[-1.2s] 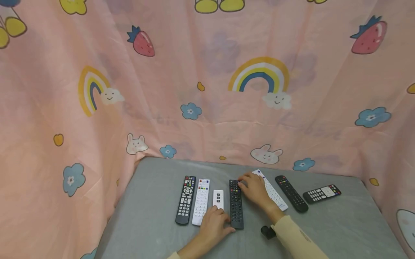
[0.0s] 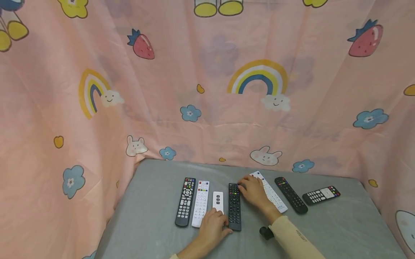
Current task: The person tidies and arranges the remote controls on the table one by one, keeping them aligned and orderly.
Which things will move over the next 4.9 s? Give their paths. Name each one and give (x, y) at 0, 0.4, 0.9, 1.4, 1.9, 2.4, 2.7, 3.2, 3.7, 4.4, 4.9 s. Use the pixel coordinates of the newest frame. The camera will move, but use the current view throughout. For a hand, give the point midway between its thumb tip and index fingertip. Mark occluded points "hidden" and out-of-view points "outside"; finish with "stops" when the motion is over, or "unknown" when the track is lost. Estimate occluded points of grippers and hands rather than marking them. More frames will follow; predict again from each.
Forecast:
left hand: (235, 227) (235, 228) (235, 227) (235, 228) (239, 228) (249, 228) (257, 229) (267, 227) (273, 225) (283, 226) (283, 222)
right hand: (244, 184) (244, 184) (244, 184) (244, 184) (248, 183) (257, 178) (263, 175) (267, 173) stops

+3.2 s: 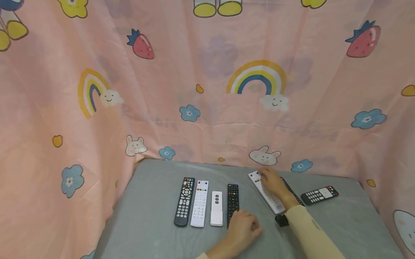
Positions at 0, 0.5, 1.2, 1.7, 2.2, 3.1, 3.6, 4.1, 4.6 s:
left hand: (266, 227) (272, 224) (282, 225) (281, 221) (280, 220) (277, 217) stops

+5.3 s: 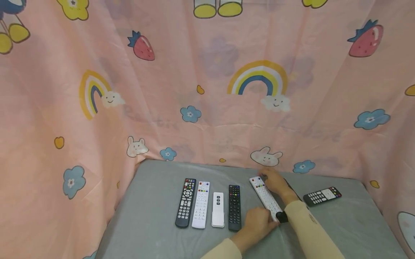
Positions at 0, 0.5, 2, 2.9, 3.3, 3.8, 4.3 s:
long white remote with colored buttons: (266, 198) (265, 199) (259, 207) (254, 209) stops
left hand: (279, 223) (275, 225) (263, 233) (256, 235) stops
right hand: (269, 177) (267, 175) (265, 183) (263, 185) stops

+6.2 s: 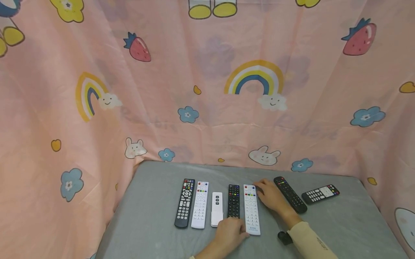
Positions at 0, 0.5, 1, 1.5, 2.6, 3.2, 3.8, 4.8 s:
left hand: (252, 234) (253, 232) (257, 229) (262, 227) (285, 231) (294, 230) (299, 224) (301, 218)
right hand: (261, 186) (262, 185) (267, 183) (278, 179) (292, 179) (292, 180) (289, 178) (285, 179)

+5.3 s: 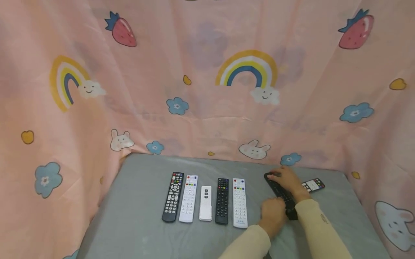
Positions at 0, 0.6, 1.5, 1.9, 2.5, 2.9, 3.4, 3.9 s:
black remote with rounded ends: (281, 191) (280, 191) (277, 189) (272, 188) (266, 192) (264, 199) (261, 206) (260, 208)
left hand: (288, 210) (288, 207) (287, 204) (282, 203) (272, 209) (269, 217) (265, 225) (263, 224)
right hand: (275, 174) (275, 173) (275, 169) (273, 166) (269, 170) (266, 178) (266, 183) (265, 185)

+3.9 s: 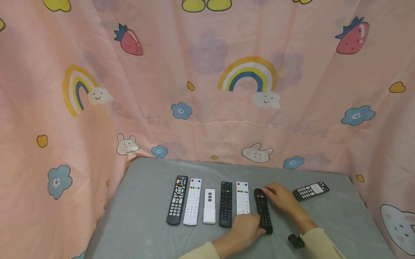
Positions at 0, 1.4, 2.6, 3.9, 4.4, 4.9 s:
left hand: (266, 227) (265, 229) (264, 231) (263, 231) (267, 229) (276, 218)
right hand: (268, 187) (267, 191) (268, 192) (269, 193) (274, 191) (301, 188)

